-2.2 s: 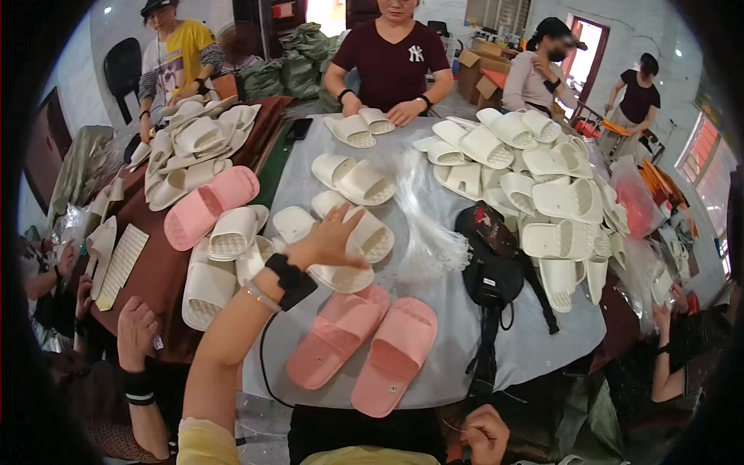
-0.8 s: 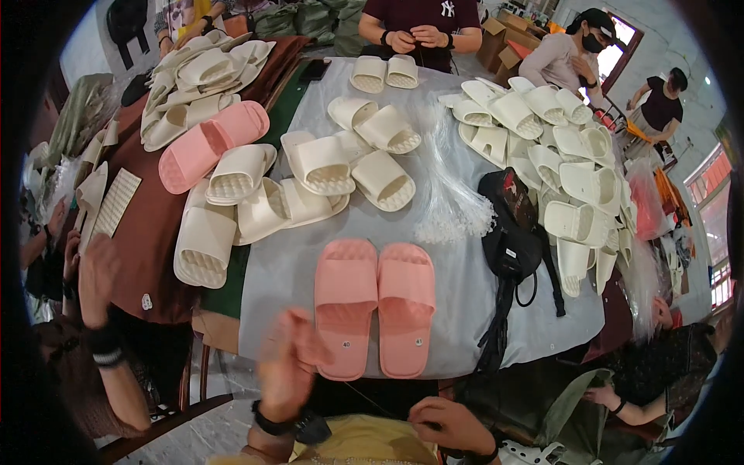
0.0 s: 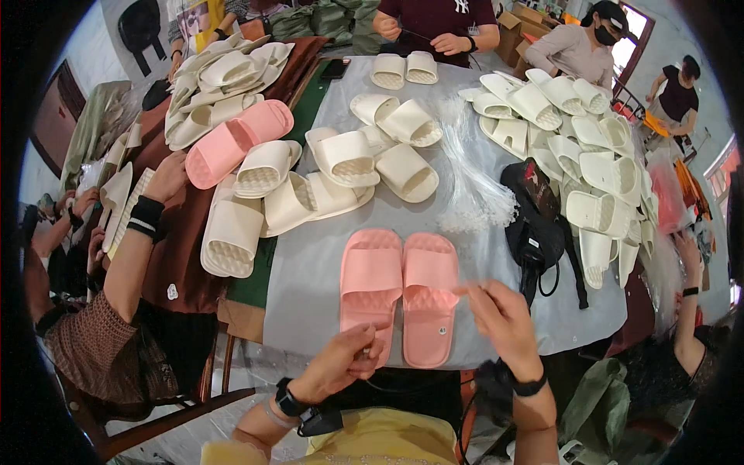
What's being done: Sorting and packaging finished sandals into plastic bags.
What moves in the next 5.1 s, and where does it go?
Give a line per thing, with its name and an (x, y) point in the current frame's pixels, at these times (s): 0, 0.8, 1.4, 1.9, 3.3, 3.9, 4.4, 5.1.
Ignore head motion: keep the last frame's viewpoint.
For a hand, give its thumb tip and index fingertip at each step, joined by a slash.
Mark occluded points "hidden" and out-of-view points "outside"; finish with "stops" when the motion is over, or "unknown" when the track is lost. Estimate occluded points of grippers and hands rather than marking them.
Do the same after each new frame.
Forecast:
thin clear plastic loop tie: (416, 309) (381, 276) (399, 246) (431, 257) (395, 215) (405, 220) stops
left hand: (372, 326)/(389, 328) (384, 289)/(392, 287) (394, 261)/(399, 253) (432, 248)/(427, 249) (391, 210)/(395, 208) (397, 228)/(403, 222) (397, 226)/(399, 222) (402, 227)/(404, 226)
right hand: (475, 294)/(464, 287) (376, 250)/(378, 253) (411, 249)/(407, 244) (431, 314)/(423, 321) (398, 223)/(402, 224) (417, 219)/(413, 224) (418, 218)/(416, 219) (418, 218)/(413, 225)

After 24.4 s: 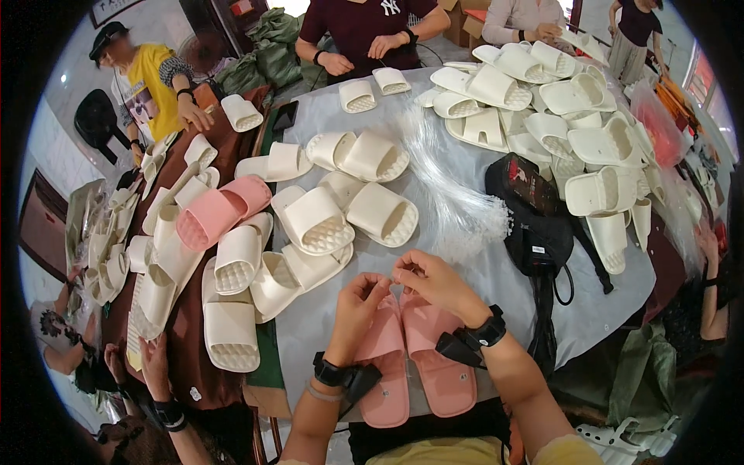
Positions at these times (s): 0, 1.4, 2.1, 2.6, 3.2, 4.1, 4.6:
right hand: (397, 273)/(397, 272) (398, 269)/(398, 269) (398, 273)/(398, 273) (393, 276)/(394, 275) (399, 270)/(399, 271) (403, 252)/(402, 258) (390, 273)/(391, 272)

